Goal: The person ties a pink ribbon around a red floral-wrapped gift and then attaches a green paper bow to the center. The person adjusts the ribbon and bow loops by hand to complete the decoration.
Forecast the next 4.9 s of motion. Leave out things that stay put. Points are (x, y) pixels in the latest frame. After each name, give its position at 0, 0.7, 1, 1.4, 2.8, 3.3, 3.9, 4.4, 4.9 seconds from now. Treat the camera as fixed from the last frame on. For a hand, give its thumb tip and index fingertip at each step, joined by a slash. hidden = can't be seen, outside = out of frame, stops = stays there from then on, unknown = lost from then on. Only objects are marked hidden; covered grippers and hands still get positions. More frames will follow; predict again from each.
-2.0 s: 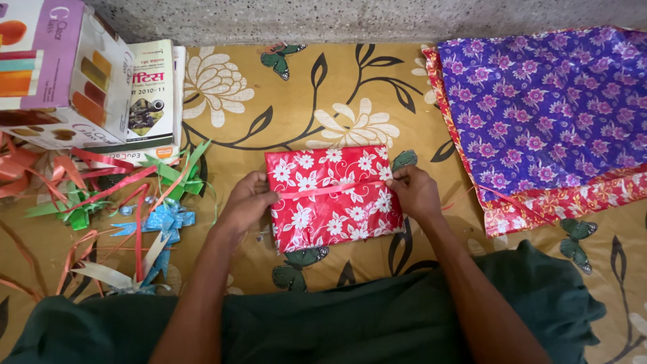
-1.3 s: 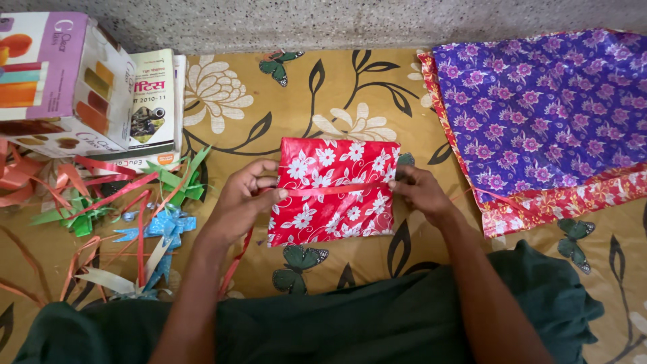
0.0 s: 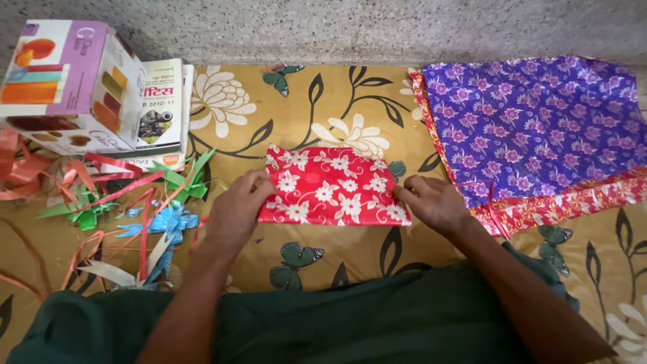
pink ribbon: (350, 207) (394, 201) (251, 202) (246, 201) (321, 166) (311, 186) (306, 189) (330, 167) (316, 182)
left hand: (262, 198)/(270, 192) (242, 206)/(250, 194) (228, 199)/(233, 199) (229, 202)/(230, 198) (341, 232)/(340, 201) (341, 221)/(329, 197) (331, 189)/(341, 182) (375, 213)/(373, 187) (301, 197)/(300, 181)
right hand: (409, 198)/(394, 187) (414, 202)/(405, 196) (423, 187)/(418, 186) (440, 171)/(439, 170) (311, 172)/(311, 170) (311, 187)/(310, 186) (317, 187)/(317, 184) (315, 180)/(318, 177) (316, 178)/(319, 175)

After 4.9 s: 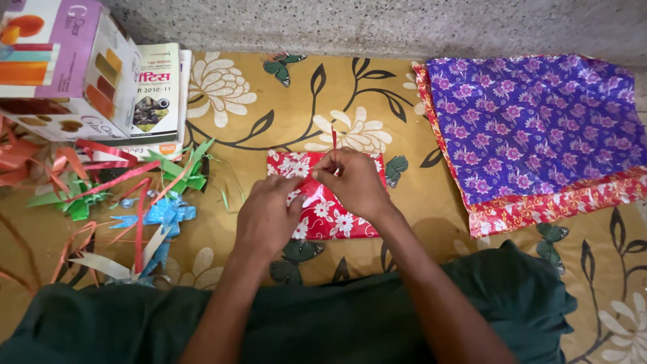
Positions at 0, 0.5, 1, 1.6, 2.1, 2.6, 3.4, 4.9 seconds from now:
pink ribbon: (315, 179) (299, 224) (297, 209) (302, 173) (327, 182) (332, 186) (327, 180) (330, 187)
left hand: (300, 194)/(299, 178) (312, 195)/(312, 188) (307, 183)/(314, 177) (325, 194)/(321, 187) (324, 186)/(318, 185) (320, 187)/(314, 178) (314, 182)/(309, 177) (321, 170)/(316, 175)
right hand: (316, 175)/(319, 172) (291, 207)/(292, 196) (302, 204)/(288, 191) (301, 172)/(294, 160) (347, 182)/(347, 180) (350, 200)/(345, 192) (355, 172)/(350, 173) (330, 225)/(327, 214)

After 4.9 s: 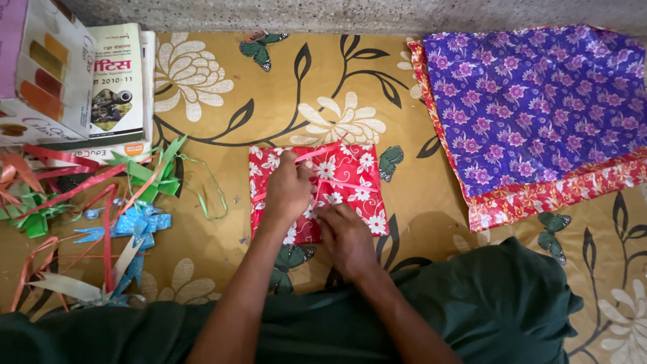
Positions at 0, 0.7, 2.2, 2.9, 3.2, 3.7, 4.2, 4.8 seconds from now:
pink ribbon: (319, 180) (321, 178) (313, 184) (329, 182) (330, 181) (321, 195) (329, 184) (330, 169)
left hand: (308, 160)/(303, 165) (314, 163)/(313, 167) (303, 166)/(295, 165) (319, 188)/(321, 178) (317, 182)/(315, 190) (315, 173)/(326, 186) (323, 195)/(323, 194) (324, 178)/(315, 175)
right hand: (320, 223)/(316, 210) (321, 226)/(314, 214) (341, 189)/(342, 181) (346, 188)/(349, 185) (345, 187)/(350, 179) (345, 187)/(347, 183) (341, 190)/(346, 188) (342, 168)/(339, 168)

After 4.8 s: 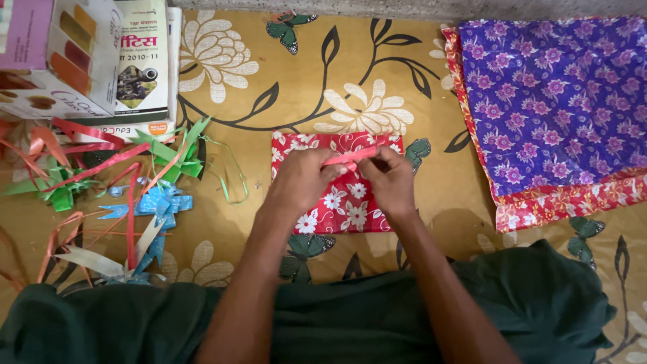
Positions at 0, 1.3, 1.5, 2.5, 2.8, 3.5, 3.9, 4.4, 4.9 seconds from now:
pink ribbon: (349, 160) (325, 181) (323, 181) (328, 172) (330, 174) (324, 176) (322, 180) stops
left hand: (344, 168)/(334, 165) (276, 198)/(279, 193) (276, 187)/(276, 188) (297, 169)/(299, 169) (295, 160)/(301, 165) (284, 167)/(287, 170) (278, 174)/(276, 171) (274, 174)/(268, 171) (274, 167)/(266, 167)
right hand: (362, 159)/(358, 159) (380, 163)/(384, 163) (382, 159)/(381, 160) (371, 160)/(370, 159) (380, 154)/(378, 157) (368, 165)/(372, 166) (363, 184)/(345, 169) (360, 203)/(340, 181) (356, 203)/(338, 182)

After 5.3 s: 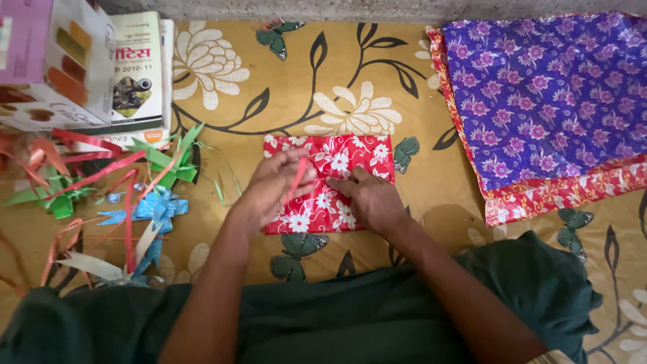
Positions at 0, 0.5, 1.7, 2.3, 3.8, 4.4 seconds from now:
pink ribbon: (309, 179) (309, 181) (331, 182) (338, 186) (328, 175) (324, 185)
left hand: (306, 168)/(309, 155) (290, 186)/(293, 177) (319, 174)/(324, 174) (315, 175)/(320, 173) (323, 176)/(322, 177) (321, 174)/(322, 178)
right hand: (350, 196)/(331, 181) (348, 197)/(329, 182) (350, 195)/(328, 181) (358, 183)/(358, 181) (341, 176)/(340, 169) (326, 202)/(326, 196)

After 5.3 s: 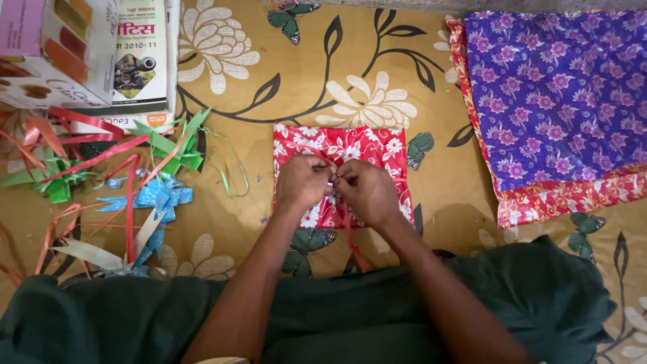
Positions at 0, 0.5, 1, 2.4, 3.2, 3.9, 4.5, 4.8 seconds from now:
left hand: (332, 170)/(331, 173) (329, 169)/(332, 172) (326, 173)/(325, 163) (317, 157)/(310, 146) (307, 143)/(309, 137) (318, 159)/(319, 160) (341, 182)/(338, 145) (336, 178)/(321, 138)
right hand: (338, 180)/(341, 172) (337, 182)/(336, 175) (336, 187)/(336, 174) (337, 202)/(335, 199) (339, 218)/(333, 209) (334, 226)/(329, 216) (346, 188)/(353, 154) (350, 180)/(365, 143)

